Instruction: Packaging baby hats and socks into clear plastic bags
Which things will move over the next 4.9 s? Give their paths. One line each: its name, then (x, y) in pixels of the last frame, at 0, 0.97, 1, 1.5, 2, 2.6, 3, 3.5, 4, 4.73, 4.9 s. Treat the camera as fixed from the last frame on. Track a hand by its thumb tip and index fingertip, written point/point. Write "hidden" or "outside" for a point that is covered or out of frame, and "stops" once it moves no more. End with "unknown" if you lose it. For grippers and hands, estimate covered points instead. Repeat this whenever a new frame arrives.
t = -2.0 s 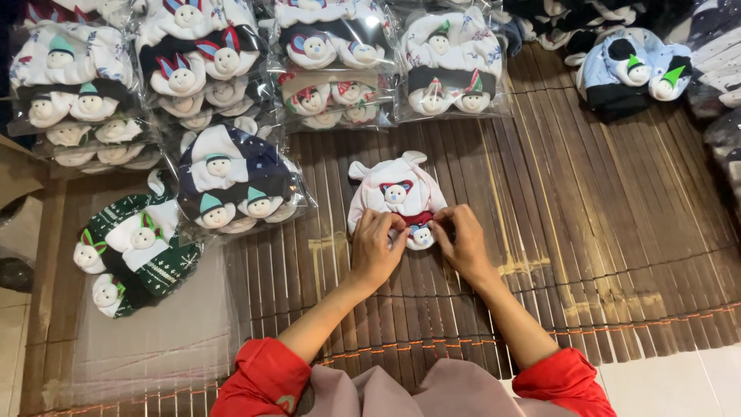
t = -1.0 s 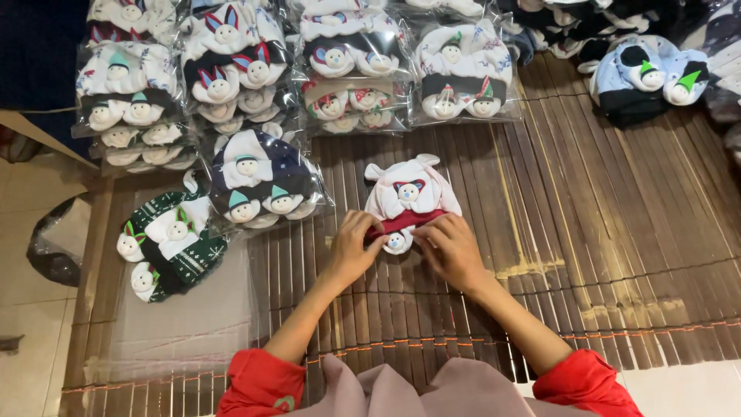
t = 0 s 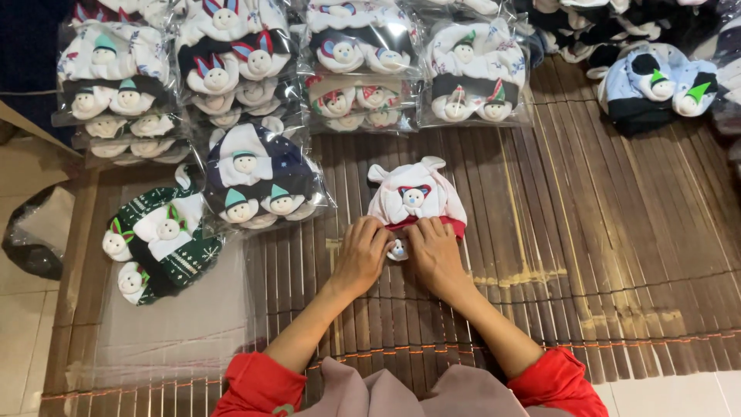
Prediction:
left hand: (396, 240)/(389, 240) (391, 240)/(396, 229) (391, 239)/(395, 229) (408, 257)/(416, 235) (410, 262)/(410, 226) (407, 261)/(412, 230) (406, 261)/(416, 235) (405, 261)/(415, 236) stops
right hand: (410, 239)/(404, 233) (413, 235)/(403, 229) (417, 234)/(407, 226) (440, 221)/(443, 212) (428, 240)/(431, 233) (433, 241)/(439, 236) (434, 230)/(437, 231) (428, 249)/(433, 240) (427, 242)/(433, 236) (430, 229)/(438, 221) (427, 229)/(436, 223)

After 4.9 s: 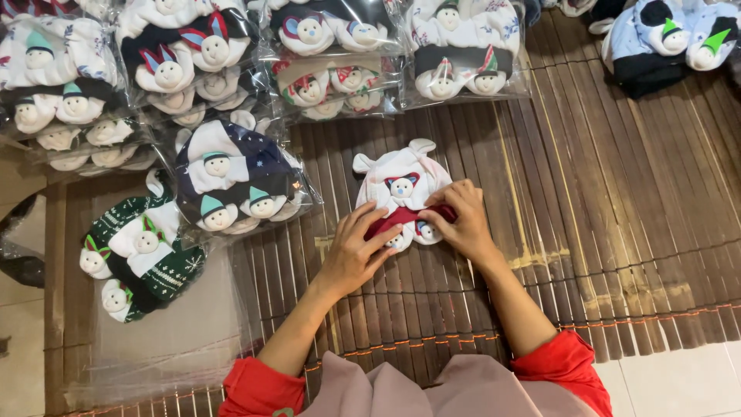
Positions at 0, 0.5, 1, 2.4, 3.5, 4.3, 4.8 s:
clear plastic bag: hidden hidden hidden hidden (140, 347) (147, 344) (180, 325)
left hand: (397, 247)/(402, 227) (378, 222)/(364, 198) (390, 235)/(370, 218) (381, 218)/(360, 187) (343, 235)/(333, 206) (373, 322)/(373, 294) (205, 283)/(184, 245)
right hand: (418, 213)/(428, 205) (448, 185)/(462, 175) (425, 208)/(447, 181) (406, 212)/(399, 204) (183, 311)/(192, 308) (247, 322)/(213, 323) (246, 323)/(243, 324)

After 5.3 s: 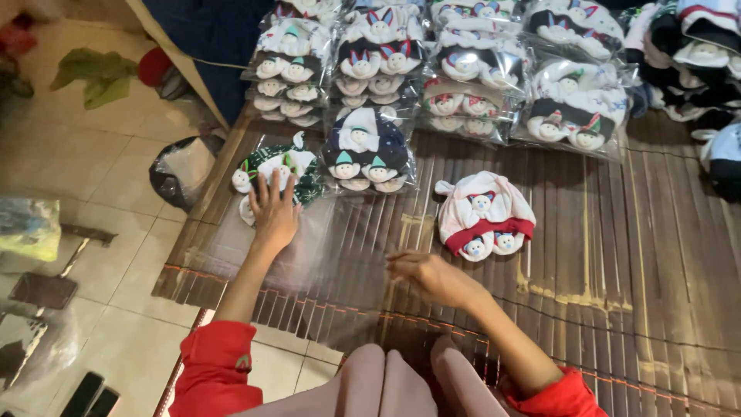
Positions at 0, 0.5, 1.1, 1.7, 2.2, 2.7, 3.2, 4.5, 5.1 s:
pale pink baby hat and socks set with red trim: (486, 214) (485, 215) (544, 226) (557, 219) (571, 218) (592, 219) (568, 225) (486, 279) (512, 262)
clear plastic bag: (342, 272) (388, 281) (425, 278) (461, 213) (469, 205) (472, 202) (461, 207) (466, 192) (470, 192)
left hand: (299, 208)/(292, 175) (390, 236)/(392, 213) (449, 231)/(445, 226) (488, 203)/(500, 186) (466, 261)/(473, 234) (469, 246)/(459, 231) (464, 242)/(452, 241) (455, 237)/(474, 229) (464, 246)/(484, 236)
right hand: (398, 280)/(399, 281) (510, 221)/(532, 208) (558, 237)/(593, 199) (535, 252)/(563, 224) (563, 239)/(574, 224) (593, 239)/(595, 231) (578, 249)/(573, 240) (499, 302)/(495, 288) (504, 285)/(509, 269)

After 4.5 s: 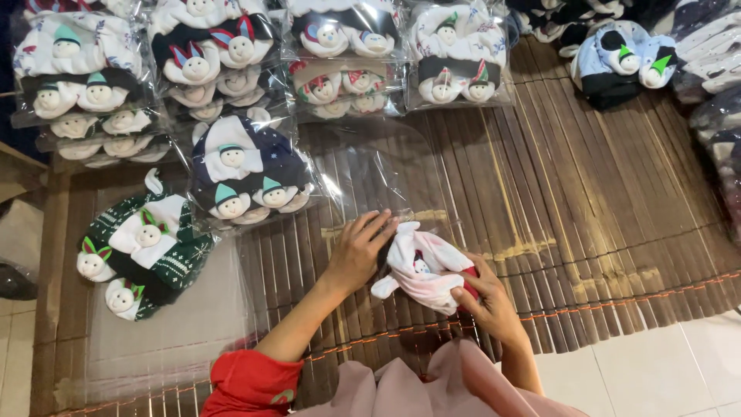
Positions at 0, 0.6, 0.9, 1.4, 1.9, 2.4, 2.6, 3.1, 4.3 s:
pale pink baby hat and socks set with red trim: (428, 266) (448, 242) (446, 239) (428, 245) (430, 248) (434, 242) (431, 243) (424, 222) (424, 212)
clear plastic bag: (377, 180) (383, 182) (381, 181) (387, 191) (404, 199) (418, 196) (413, 198) stops
left hand: (384, 234)/(400, 219) (397, 244)/(414, 227) (405, 258)/(427, 238) (414, 268)/(413, 260) (408, 260)/(411, 260) (400, 254)/(402, 254) (397, 256)/(395, 254) (411, 264)/(402, 243) (435, 329)/(438, 272)
right hand: (451, 289)/(441, 274) (450, 271)/(449, 251) (446, 267)/(445, 248) (450, 268)/(444, 245) (465, 259)/(482, 239) (468, 256)/(487, 245) (447, 284)/(448, 275) (439, 265)/(417, 249) (442, 266)/(430, 248)

